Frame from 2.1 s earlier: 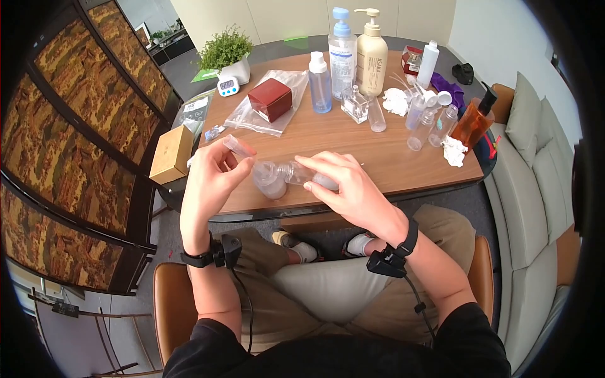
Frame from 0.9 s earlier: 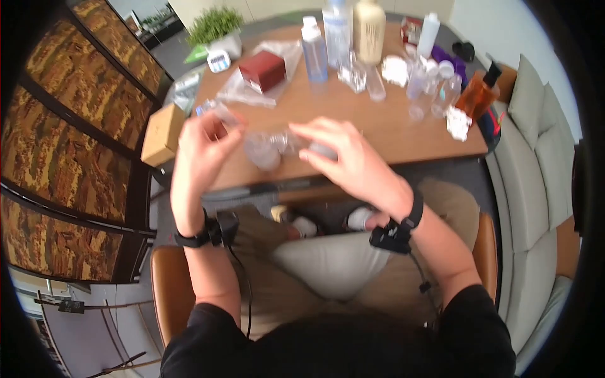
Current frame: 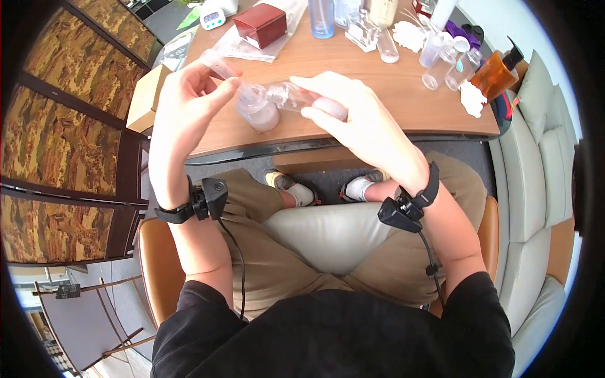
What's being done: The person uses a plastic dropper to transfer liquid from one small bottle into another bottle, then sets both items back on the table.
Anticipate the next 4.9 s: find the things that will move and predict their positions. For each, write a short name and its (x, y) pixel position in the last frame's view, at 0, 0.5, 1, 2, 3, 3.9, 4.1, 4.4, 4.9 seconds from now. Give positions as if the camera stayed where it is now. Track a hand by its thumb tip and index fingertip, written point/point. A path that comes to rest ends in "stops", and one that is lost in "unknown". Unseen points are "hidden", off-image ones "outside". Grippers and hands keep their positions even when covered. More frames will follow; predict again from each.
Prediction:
clear plastic dropper: (230, 75) (234, 76) (213, 70) (214, 57) (193, 63) (231, 74) stops
left hand: (235, 81)/(235, 77) (242, 82)/(238, 77) (214, 70)/(214, 64) (213, 54)/(216, 48) (186, 60)/(190, 54) (236, 82)/(235, 77) stops

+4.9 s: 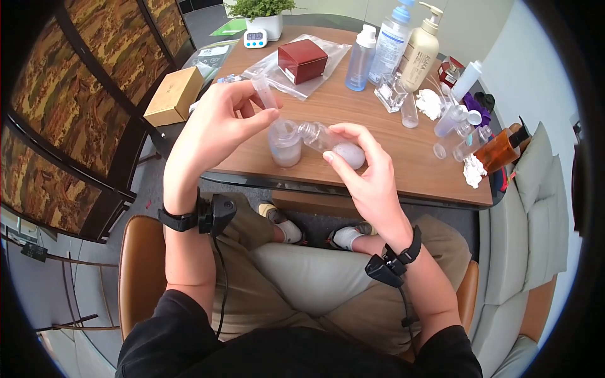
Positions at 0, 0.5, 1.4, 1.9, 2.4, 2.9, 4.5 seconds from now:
clear plastic dropper: (270, 104) (271, 106) (270, 105) (268, 106) (268, 106) (267, 106) (259, 82)
left hand: (277, 113)/(273, 109) (276, 113)/(271, 109) (275, 115)/(272, 107) (274, 114)/(274, 107) (275, 114)/(274, 107) (274, 113)/(272, 107) (257, 81)/(259, 74)

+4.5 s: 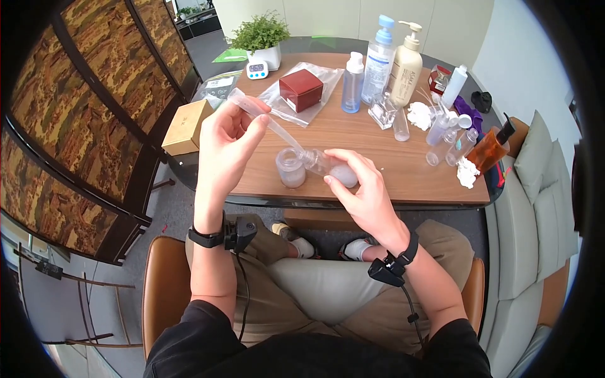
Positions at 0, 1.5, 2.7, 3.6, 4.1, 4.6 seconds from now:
clear plastic dropper: (266, 119) (274, 138) (274, 139) (273, 139) (274, 138) (265, 133)
left hand: (265, 118)/(265, 112) (280, 145)/(276, 140) (278, 144)/(279, 141) (278, 146)/(276, 141) (281, 145)/(277, 141) (267, 135)/(266, 130)

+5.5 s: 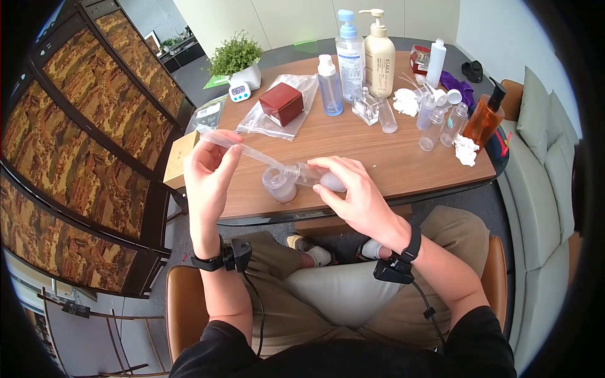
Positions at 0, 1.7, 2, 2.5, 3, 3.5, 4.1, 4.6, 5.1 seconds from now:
clear plastic dropper: hidden (257, 158) (257, 157) (257, 157) (257, 156) (257, 157) (257, 157) (251, 157) (244, 150)

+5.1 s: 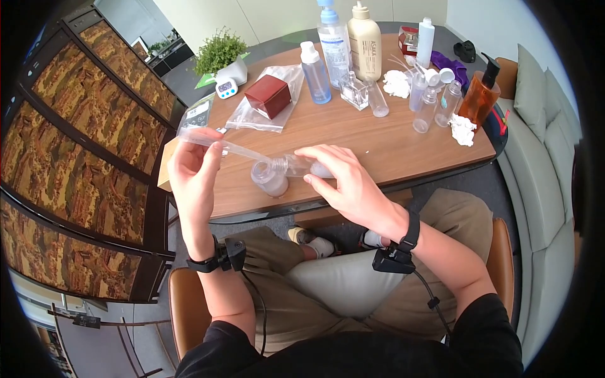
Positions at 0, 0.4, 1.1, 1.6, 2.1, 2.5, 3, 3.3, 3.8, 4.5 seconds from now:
clear plastic dropper: (228, 146) (234, 146) (234, 154) (244, 155) stops
left hand: (217, 143)/(217, 135) (226, 143)/(226, 136) (232, 153)/(233, 148) (250, 160)/(249, 155) stops

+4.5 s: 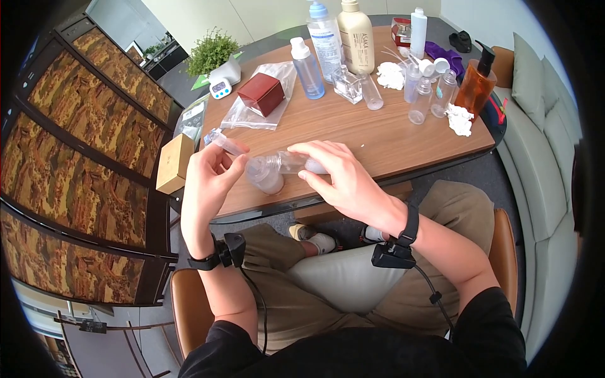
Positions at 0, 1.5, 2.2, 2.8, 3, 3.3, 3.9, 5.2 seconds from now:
clear plastic dropper: (239, 152) (238, 153) (219, 146) (222, 146) (212, 146) (203, 150) (236, 155) (236, 154)
left hand: (244, 157)/(244, 152) (243, 159)/(242, 154) (209, 144)/(209, 137) (213, 144)/(214, 136) (201, 144)/(202, 136) (189, 143)/(192, 138) (244, 158)/(243, 154) (244, 158)/(242, 152)

